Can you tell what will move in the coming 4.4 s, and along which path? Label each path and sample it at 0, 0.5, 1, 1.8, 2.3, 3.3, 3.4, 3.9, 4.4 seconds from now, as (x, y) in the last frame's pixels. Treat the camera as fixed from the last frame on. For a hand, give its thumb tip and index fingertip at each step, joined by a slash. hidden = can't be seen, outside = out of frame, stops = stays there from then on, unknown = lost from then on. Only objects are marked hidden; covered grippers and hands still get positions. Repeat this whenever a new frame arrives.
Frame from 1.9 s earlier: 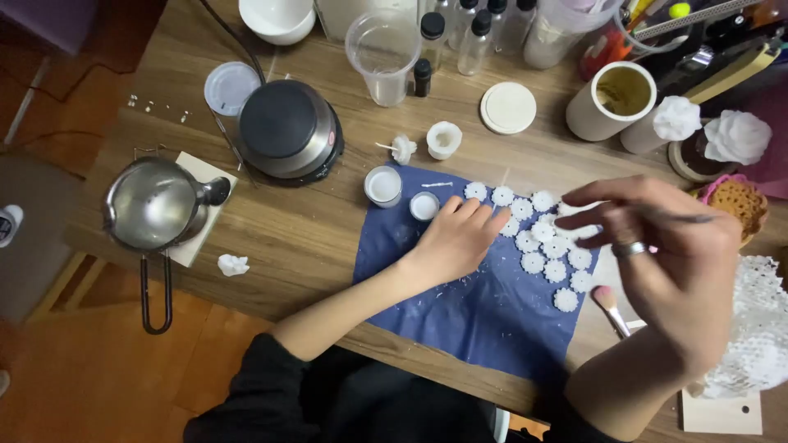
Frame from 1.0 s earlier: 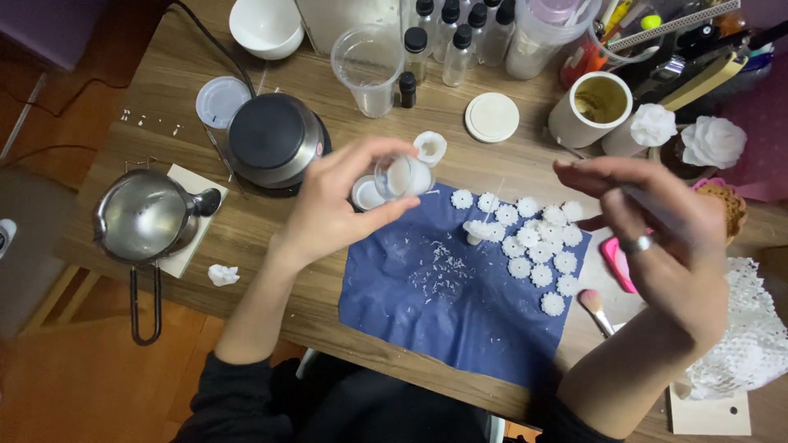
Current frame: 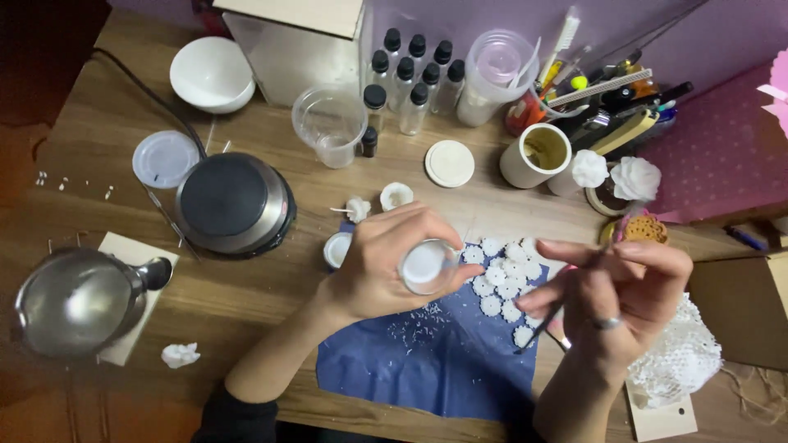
small glass with white wax: (428, 266) (426, 290) (411, 293) (449, 317) (470, 320) (478, 322) (478, 325) (478, 333) (477, 340)
long thin metal sculpting tool: (576, 281) (603, 320) (607, 323) (571, 388) (587, 387) (594, 382) (593, 383) (579, 388) (584, 396)
left hand: (483, 274)/(453, 251) (490, 299)/(474, 260) (483, 294)/(462, 261) (498, 300)/(474, 285) (509, 313)/(501, 282) (511, 296)/(504, 287) (504, 292)/(504, 289) (500, 292)/(504, 298) (505, 293)/(508, 304)
right hand: (583, 271)/(620, 256) (573, 320)/(528, 295) (544, 316)/(513, 305) (547, 390)/(518, 353) (552, 368)/(537, 349) (545, 355)/(528, 344) (549, 360)/(530, 346) (547, 372)/(534, 356) (543, 375)/(530, 358)

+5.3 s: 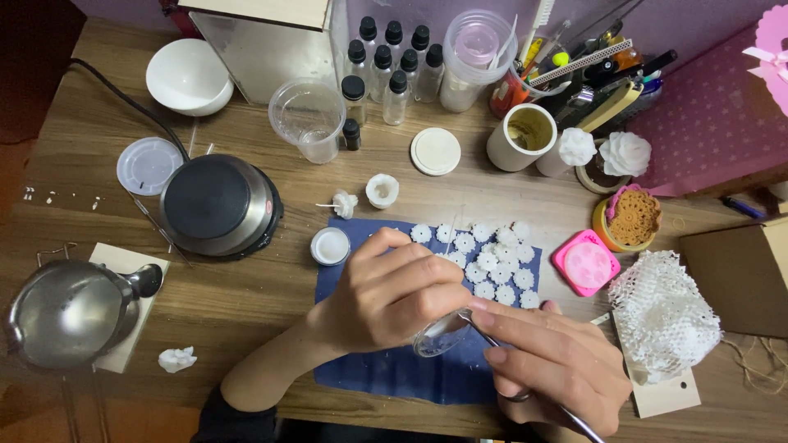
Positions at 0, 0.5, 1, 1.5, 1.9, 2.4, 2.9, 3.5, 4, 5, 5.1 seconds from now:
small glass with white wax: (440, 333) (440, 338) (443, 337) (448, 344) (449, 342) (443, 343) (444, 343) (446, 338) (451, 290) (344, 233) (343, 236)
long thin metal sculpting tool: (532, 388) (531, 388) (530, 387) (530, 390) (533, 386) (516, 380) (510, 374) (510, 376) (514, 360) (447, 324) (441, 323)
left hand: (459, 284)/(463, 292) (467, 292)/(468, 295) (470, 300)/(468, 295) (467, 297)/(475, 302) (475, 305)/(477, 301) (460, 305)/(474, 304) (461, 301)/(466, 304) (466, 298)/(469, 301) (429, 333)/(469, 265) (307, 203)/(357, 201) (309, 205)/(356, 200)
right hand: (503, 374)/(494, 352) (499, 376)/(493, 351) (499, 378)/(493, 352) (506, 392)/(496, 361) (507, 387)/(499, 360) (492, 394)/(489, 366) (497, 402)/(488, 371) (498, 403)/(489, 371) (485, 365)/(482, 336) (451, 306)/(477, 275) (430, 306)/(431, 283)

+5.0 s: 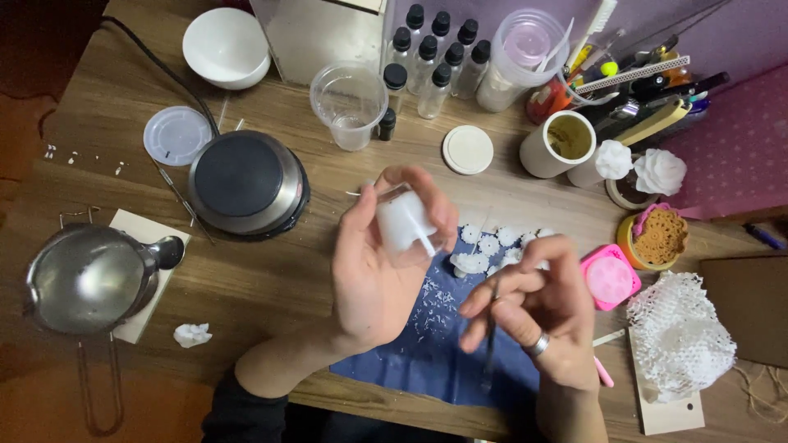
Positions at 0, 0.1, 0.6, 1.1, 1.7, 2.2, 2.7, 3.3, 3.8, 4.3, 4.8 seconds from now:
small glass with white wax: (405, 224) (404, 227) (435, 242) (435, 248) (443, 280) (443, 277) (445, 284) (445, 286) (453, 296) (450, 286) (463, 295)
long thin metal sculpting tool: (491, 326) (483, 325) (451, 313) (443, 306) (451, 334) (443, 323) (445, 333) (446, 333) (450, 343) (446, 332) (459, 344)
left hand: (370, 189)/(423, 192) (373, 192)/(421, 192) (414, 216)/(460, 215) (415, 218)/(453, 233) (426, 265)/(471, 260) (428, 258)/(468, 258) (431, 267)/(473, 263) (425, 267)/(477, 264) (442, 287)/(488, 269) (428, 277)/(480, 256) (445, 296)/(481, 252)
right hand: (497, 309)/(527, 280) (475, 307)/(473, 283) (461, 328)/(444, 318) (449, 321)/(436, 315) (461, 341)/(449, 333) (452, 333)/(446, 329) (453, 343)/(444, 337) (451, 339)/(450, 336) (452, 349)/(455, 349) (450, 340)/(453, 341) (468, 354)/(460, 351)

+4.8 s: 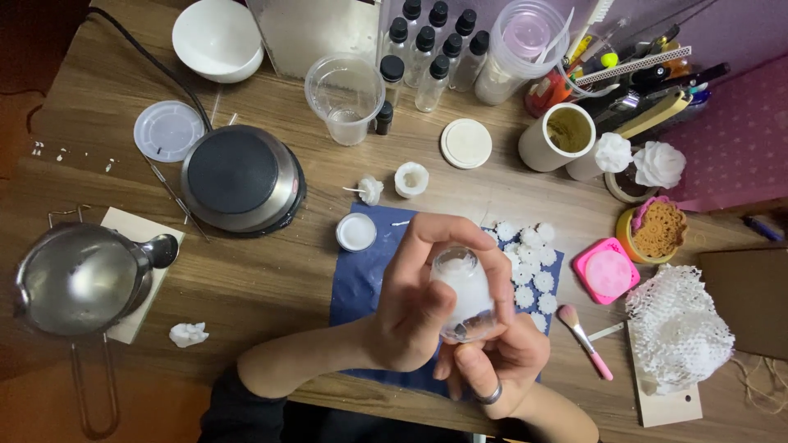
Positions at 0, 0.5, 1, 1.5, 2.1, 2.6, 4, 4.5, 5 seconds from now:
small glass with white wax: (464, 293) (455, 294) (470, 294) (470, 316) (468, 310) (474, 302) (486, 299) (489, 305) (489, 305)
long thin metal sculpting tool: (459, 341) (457, 336) (464, 346) (472, 352) (463, 349) (465, 337) (473, 337) stops
left hand: (445, 295)/(481, 248) (447, 308)/(481, 251) (453, 300)/(490, 243) (466, 332)/(502, 280) (447, 316)/(493, 261) (459, 306)/(503, 262) (494, 324)/(511, 289) (486, 323)/(515, 294) (491, 330)/(512, 289)
right hand: (469, 352)/(460, 348) (461, 339)/(455, 341) (474, 357)/(461, 350) (475, 362)/(469, 359) (471, 358)/(464, 355) (471, 344)/(463, 344) (482, 341)/(470, 340) (487, 352)/(472, 348) (476, 341)/(473, 339)

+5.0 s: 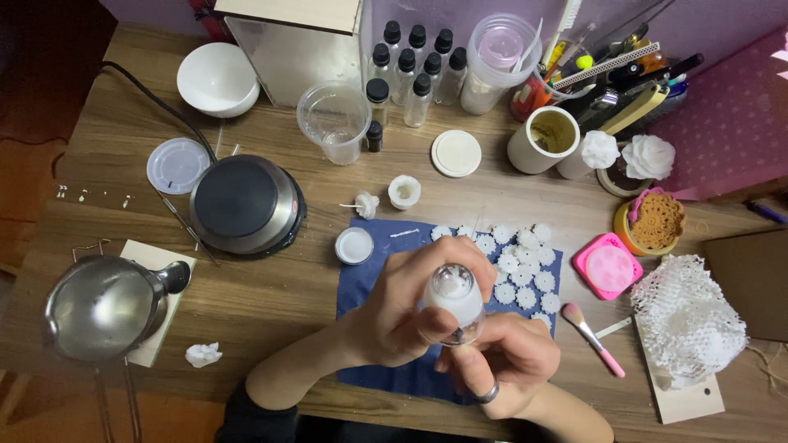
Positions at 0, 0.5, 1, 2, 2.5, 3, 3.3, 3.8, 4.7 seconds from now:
left hand: (446, 322)/(481, 286) (450, 325)/(484, 293) (448, 336)/(479, 299) (435, 326)/(477, 287) (439, 328)/(479, 284) (448, 325)/(476, 277) (438, 320)/(479, 281) (446, 332)/(480, 291) (454, 346)/(478, 296)
right hand: (459, 340)/(457, 339) (460, 350)/(458, 349) (455, 352)/(457, 354) (459, 360)/(456, 357) (468, 362)/(460, 361) (459, 342)/(458, 345) (466, 353)/(459, 354) (454, 345)/(456, 350) (457, 356)/(458, 356)

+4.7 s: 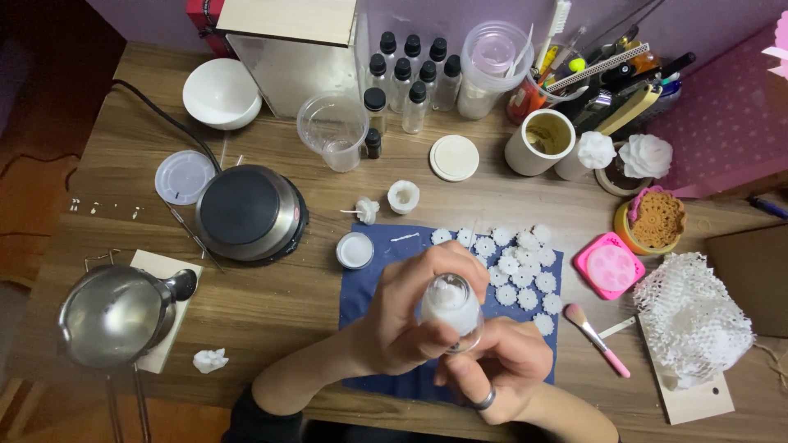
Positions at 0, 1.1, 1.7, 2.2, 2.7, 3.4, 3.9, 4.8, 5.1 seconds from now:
small glass with white wax: (451, 310) (458, 299) (454, 297) (462, 319) (456, 306) (455, 279) (464, 288) stops
long thin metal sculpting tool: (453, 349) (462, 337) (458, 339) (459, 355) (461, 344) (456, 313) (461, 322) stops
left hand: (446, 337)/(473, 291) (434, 310)/(489, 263) (430, 309)/(475, 258) (441, 340)/(485, 282) (442, 326)/(470, 270) (433, 293)/(477, 265) (440, 300)/(487, 271) (453, 305)/(509, 259) (450, 315)/(497, 266)
right hand: (456, 352)/(458, 352) (470, 352)/(461, 348) (471, 351)/(457, 345) (464, 362)/(467, 359) (468, 353)/(459, 347) (459, 321)/(451, 318) (468, 335)/(465, 331) (480, 332)/(462, 331) (473, 334)/(457, 325)

